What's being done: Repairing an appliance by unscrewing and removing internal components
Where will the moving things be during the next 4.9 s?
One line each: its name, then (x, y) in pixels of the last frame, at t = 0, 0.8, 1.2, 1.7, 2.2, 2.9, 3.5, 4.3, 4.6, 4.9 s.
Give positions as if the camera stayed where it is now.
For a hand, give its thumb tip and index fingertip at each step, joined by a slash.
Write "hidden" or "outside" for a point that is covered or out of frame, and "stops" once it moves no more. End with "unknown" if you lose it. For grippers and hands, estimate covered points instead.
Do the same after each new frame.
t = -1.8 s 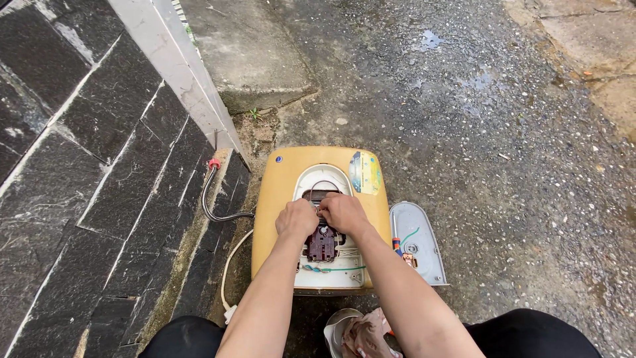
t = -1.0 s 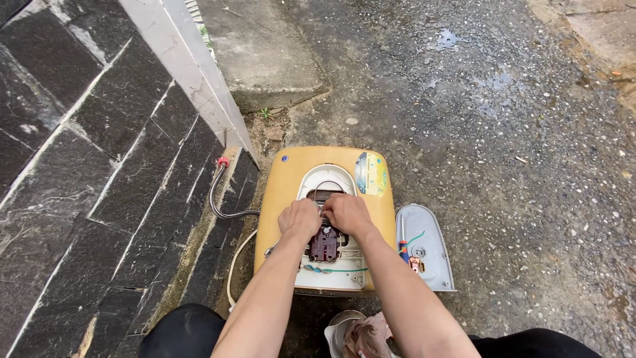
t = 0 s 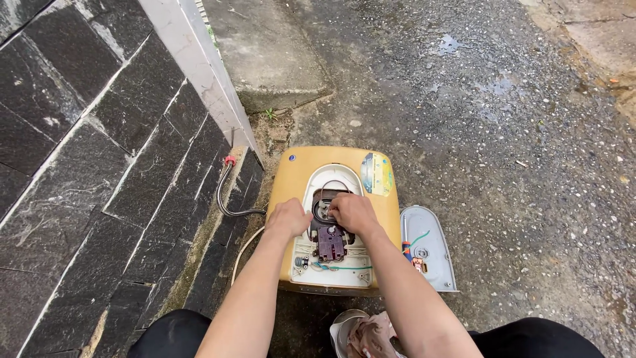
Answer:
silver combination wrench: hidden hidden hidden hidden hidden hidden (407, 170) (391, 215) (385, 225) (383, 231)
left hand: (311, 215)/(303, 217) (316, 212)/(314, 208) (310, 212)/(313, 211) (315, 218)/(312, 209) (314, 217)/(315, 207) (366, 209)/(402, 205) (371, 233)/(375, 222) (311, 243)/(308, 231) (312, 251)/(311, 246) (307, 244)/(307, 246)
right hand: (330, 211)/(333, 211) (330, 211)/(332, 212) (330, 211)/(333, 212) (331, 213)/(333, 214) (351, 182)/(349, 184) (371, 195)/(366, 181) (408, 170)/(394, 163) (392, 215)/(385, 216) (396, 229)/(389, 232) (393, 233)/(387, 238)

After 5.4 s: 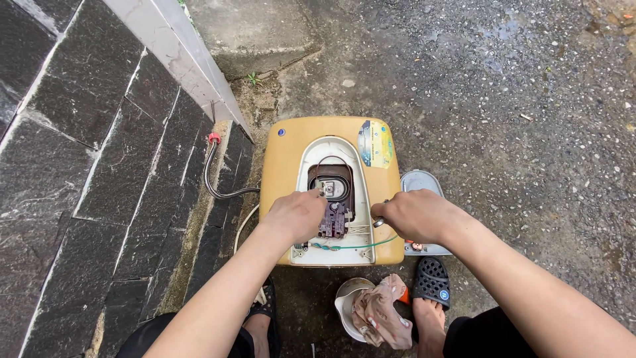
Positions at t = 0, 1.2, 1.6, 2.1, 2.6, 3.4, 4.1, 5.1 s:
silver combination wrench: (382, 214) hidden hidden hidden hidden hidden (311, 223) (311, 221)
left hand: (304, 217)/(317, 212) (317, 199)/(302, 199) (309, 206)/(297, 207) (305, 200)/(295, 204) (302, 196)/(293, 199) (292, 200)/(291, 207) (309, 217)/(308, 215) (317, 208)/(307, 195)
right hand: (388, 215)/(387, 221) (363, 216)/(371, 202) (372, 229)/(376, 215) (379, 232)/(381, 217) (378, 233)/(379, 217) (357, 197)/(361, 195) (341, 187)/(342, 193) (334, 187)/(341, 190)

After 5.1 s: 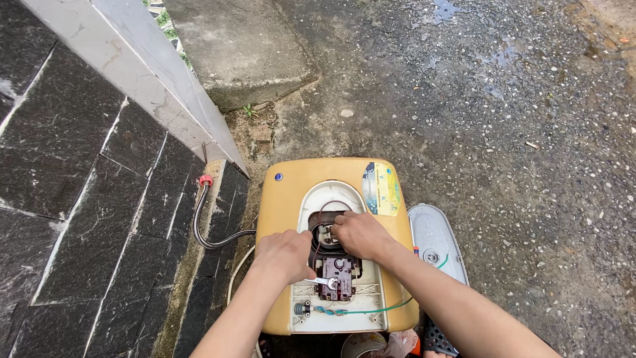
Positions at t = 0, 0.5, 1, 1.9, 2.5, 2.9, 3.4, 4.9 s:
left hand: (316, 266)/(305, 250) (322, 246)/(323, 244) (324, 240)/(324, 240) (330, 246)/(326, 232) (323, 237)/(322, 231) (329, 250)/(324, 226) (330, 251)/(327, 236) (309, 218)/(314, 218)
right hand: (335, 234)/(342, 236) (338, 233)/(342, 234) (340, 233)/(342, 233) (344, 237)/(350, 236) (344, 242)/(346, 238) (334, 243)/(342, 238) (335, 247)/(345, 242) (329, 220)/(326, 217)

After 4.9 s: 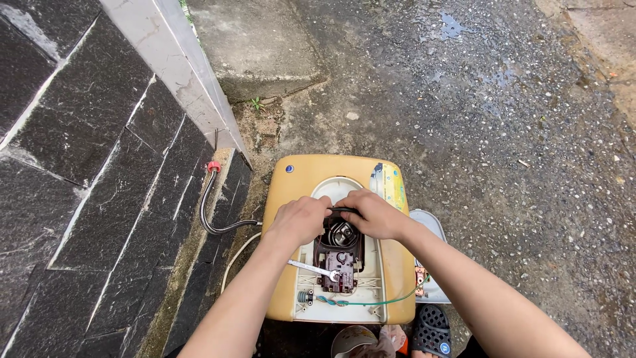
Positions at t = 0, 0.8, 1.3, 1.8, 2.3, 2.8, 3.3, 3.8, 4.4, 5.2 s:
black oval rubber gasket: (341, 229) (340, 231) (341, 232) (344, 229) (357, 244) (352, 242) (345, 250) (341, 240) (341, 231) (368, 198)
left hand: (322, 211)/(325, 211) (314, 211)/(313, 213) (311, 225)/(314, 227) (325, 212)/(320, 216) (348, 226)/(341, 231) (344, 218)/(345, 220) (332, 218)/(336, 217) (324, 216)/(328, 218) (319, 227)/(330, 218) (335, 229)/(336, 221)
right hand: (340, 214)/(336, 212) (354, 216)/(346, 212) (359, 219)/(350, 215) (361, 240)/(357, 236) (364, 257)/(367, 254) (367, 259)/(369, 253) (349, 244)/(353, 243) (353, 230)/(354, 215) (350, 218)/(349, 222) (370, 201)/(366, 195)

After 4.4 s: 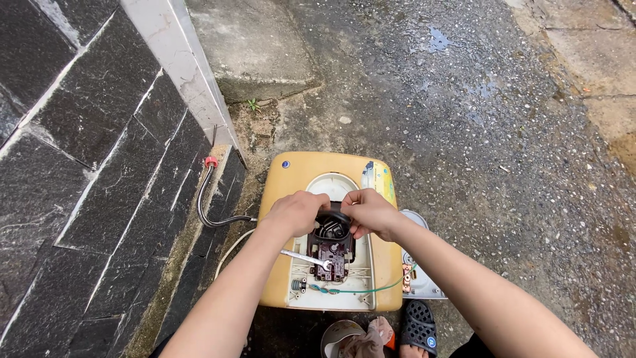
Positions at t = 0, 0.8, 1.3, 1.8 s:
black oval rubber gasket: (333, 225) (359, 193) stops
left hand: (313, 220)/(323, 212) (327, 224)/(328, 217) (322, 221)/(318, 220) (338, 221)/(327, 239)
right hand: (341, 213)/(341, 217) (361, 195)/(357, 190) (365, 196)/(361, 190) (359, 198)/(356, 194)

